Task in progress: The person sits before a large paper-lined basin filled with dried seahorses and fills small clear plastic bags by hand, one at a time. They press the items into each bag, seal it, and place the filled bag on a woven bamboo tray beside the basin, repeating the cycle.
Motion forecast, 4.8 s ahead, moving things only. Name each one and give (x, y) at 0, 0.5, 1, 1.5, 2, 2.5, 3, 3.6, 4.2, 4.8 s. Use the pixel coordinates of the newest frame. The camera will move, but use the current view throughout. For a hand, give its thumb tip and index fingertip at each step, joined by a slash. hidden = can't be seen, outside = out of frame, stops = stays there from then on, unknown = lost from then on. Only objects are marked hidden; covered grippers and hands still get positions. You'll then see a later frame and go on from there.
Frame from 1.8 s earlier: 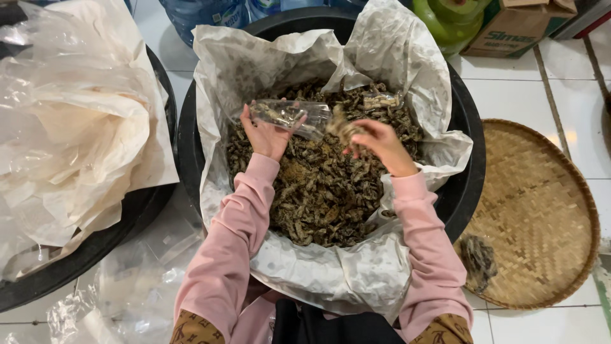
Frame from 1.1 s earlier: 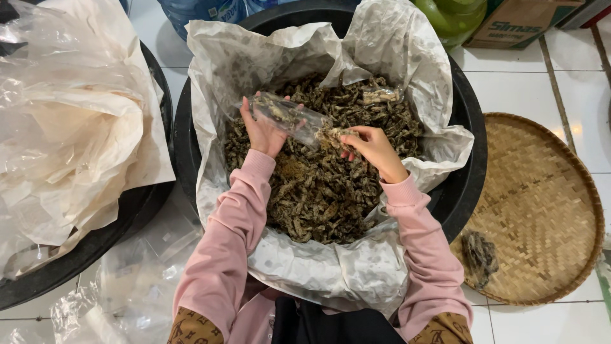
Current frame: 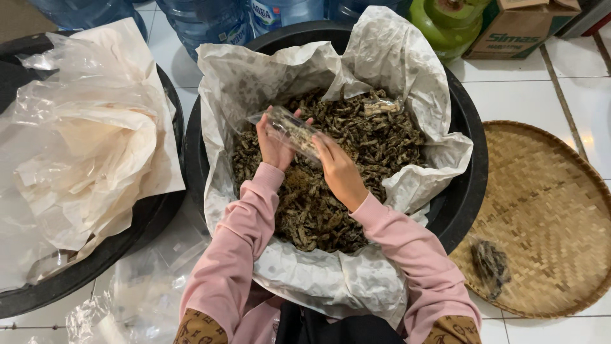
small clear plastic bag: (290, 132) (298, 130) (288, 132) (286, 129) (283, 124) (313, 144) (309, 141) (313, 129) (306, 115) (311, 115)
dried seahorse: hidden hidden hidden hidden hidden hidden hidden hidden (396, 97) (356, 115)
left hand: (263, 115)/(276, 103) (278, 115)/(306, 117) (270, 121)/(301, 111) (270, 121)/(298, 113) (276, 124)/(299, 117) (283, 129)/(301, 127) (276, 131)/(294, 126) (283, 127)/(296, 128) (280, 120)/(293, 117) (292, 123)/(305, 118)
right hand: (319, 157)/(316, 135) (311, 153)/(310, 135) (296, 157)/(296, 138) (296, 156)/(293, 141) (291, 155)/(287, 138) (350, 141)/(343, 137) (377, 129)/(382, 108) (355, 138)/(366, 131) (405, 98)/(403, 93) (364, 118)/(361, 113)

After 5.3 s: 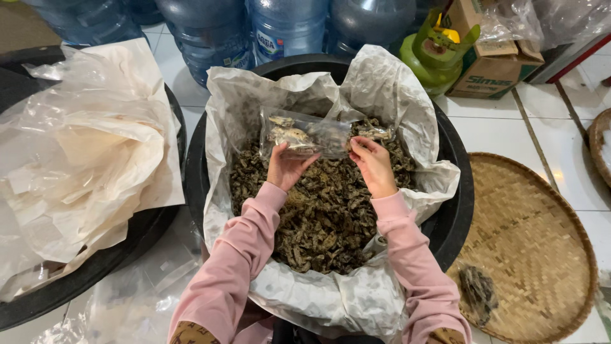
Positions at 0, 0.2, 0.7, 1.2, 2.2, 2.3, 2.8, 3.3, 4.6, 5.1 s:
small clear plastic bag: (305, 134) (299, 132) (293, 130) (299, 131) (317, 147) (318, 150) (314, 150) (314, 149) (300, 141) (285, 133)
dried seahorse: (348, 144) (345, 142) (331, 135) (342, 134) hidden hidden hidden hidden hidden hidden
left hand: (285, 141)/(300, 136) (282, 141)/(297, 132) (278, 140)/(294, 126) (284, 146)/(299, 128) (301, 152)/(316, 148) (304, 154)/(319, 152) (300, 156)/(316, 154) (302, 155)/(313, 152) (284, 144)/(294, 142) (268, 136)/(281, 133)
right hand: (356, 142)/(353, 140) (355, 141)/(353, 138) (328, 144)/(335, 128) (344, 137)/(352, 133) (342, 156)/(341, 146) (341, 154)/(341, 147) (328, 172)/(320, 151) (334, 162)/(335, 144) (347, 157)/(339, 154) (301, 215)/(293, 211)

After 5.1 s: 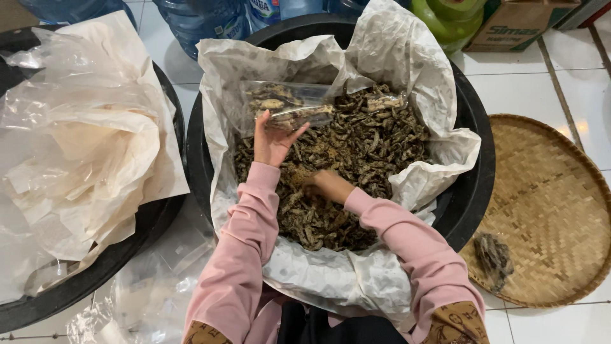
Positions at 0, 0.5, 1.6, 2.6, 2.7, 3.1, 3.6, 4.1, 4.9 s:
small clear plastic bag: (286, 106) (289, 109) (298, 110) (317, 122) (318, 122) (314, 118) (313, 118) (315, 120) (309, 122)
dried seahorse: hidden (319, 191) (361, 116) (342, 125) (341, 127) hidden hidden hidden hidden
left hand: (267, 111)/(282, 106) (270, 112)/(284, 107) (285, 116)/(292, 112) (307, 128)/(318, 123) (306, 128)/(317, 123) (296, 120)/(310, 115) (300, 123)/(313, 118) (300, 121)/(311, 118) (290, 117)/(303, 120)
right hand: (308, 191)/(300, 187) (319, 197)/(313, 195) (371, 112)/(375, 111) (348, 126)/(348, 119) (344, 128)/(344, 119) (351, 125)/(347, 115) (338, 136)/(337, 133) (335, 145)/(334, 142) (382, 116)/(376, 113)

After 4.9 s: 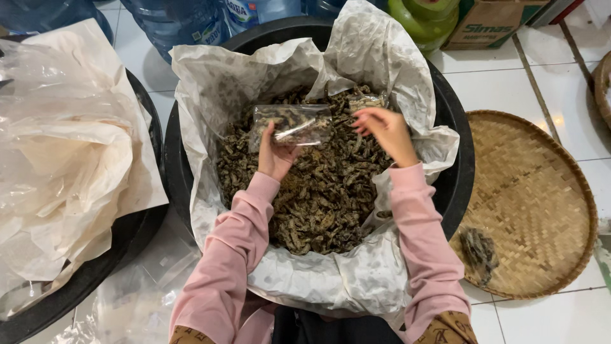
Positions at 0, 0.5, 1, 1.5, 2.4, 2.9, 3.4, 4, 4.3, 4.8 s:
small clear plastic bag: (291, 126) (293, 125) (290, 122) (286, 120) (305, 132) (303, 132) (295, 125) (294, 125) (303, 128) (473, 202)
dried seahorse: hidden hidden (362, 131) (326, 118) (325, 128) hidden hidden hidden hidden hidden
left hand: (272, 121)/(286, 124) (268, 121)/(293, 120) (264, 120)/(286, 119) (265, 119)/(286, 119) (292, 133)/(305, 131) (292, 132)/(301, 128) (280, 124)/(295, 122) (276, 124)/(292, 124) (282, 126)/(299, 124) (336, 209)/(358, 205)
right hand: (363, 117)/(357, 115) (366, 131)/(371, 126) (360, 138)/(352, 132) (335, 123)/(341, 116) (337, 128)/(334, 120) (336, 127)/(328, 117) (331, 134)/(332, 126) (327, 135)/(329, 128) (342, 123)/(340, 114) (519, 214)/(505, 193)

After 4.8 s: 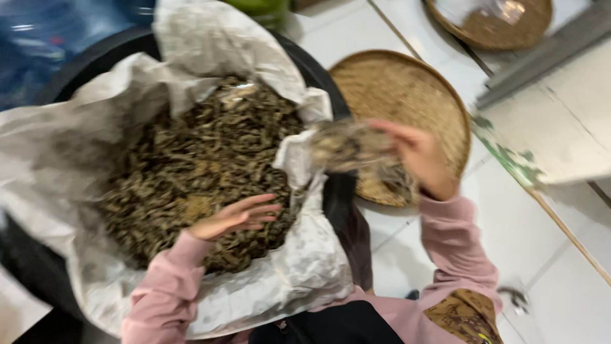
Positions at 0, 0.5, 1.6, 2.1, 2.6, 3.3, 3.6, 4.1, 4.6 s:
small clear plastic bag: (353, 146) (440, 168) (405, 188) stops
small clear plastic bag: hidden hidden hidden hidden hidden (185, 142) (221, 131) (220, 165) (224, 171)
left hand: (244, 212)/(270, 194) (219, 194)/(240, 179) outside outside outside (146, 158)/(148, 152) (194, 161)/(197, 158) (201, 164)/(190, 153) (196, 160)/(201, 156)
right hand: (392, 138)/(375, 125) (463, 169)/(460, 160) (228, 184)/(218, 191) (234, 193)/(225, 196) (236, 194)/(228, 198) (246, 113)/(194, 138) (258, 95)/(239, 99) (225, 149)/(218, 110) (216, 160)/(209, 124)

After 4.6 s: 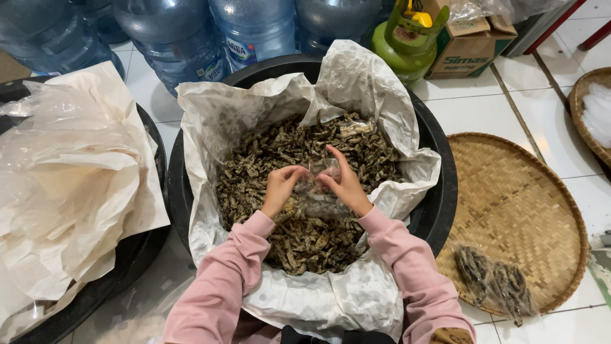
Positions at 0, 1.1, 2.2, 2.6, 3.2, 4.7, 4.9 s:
small clear plastic bag: (320, 188) (290, 166) (292, 157) (284, 179) (311, 190) (285, 162) (285, 158)
dried seahorse: hidden hidden hidden hidden hidden (346, 160) (337, 144)
left hand: (303, 169)/(307, 168) (310, 182)/(317, 169) (269, 173)/(282, 153) (272, 168)/(253, 146) (316, 187)/(285, 156) (263, 153)/(261, 148) (260, 151)/(258, 148)
right hand: (320, 177)/(328, 146) (328, 186)/(316, 176) (324, 173)/(322, 151) (296, 201)/(291, 177) (307, 194)/(308, 163) (337, 154)/(339, 154) (348, 142)/(344, 134)

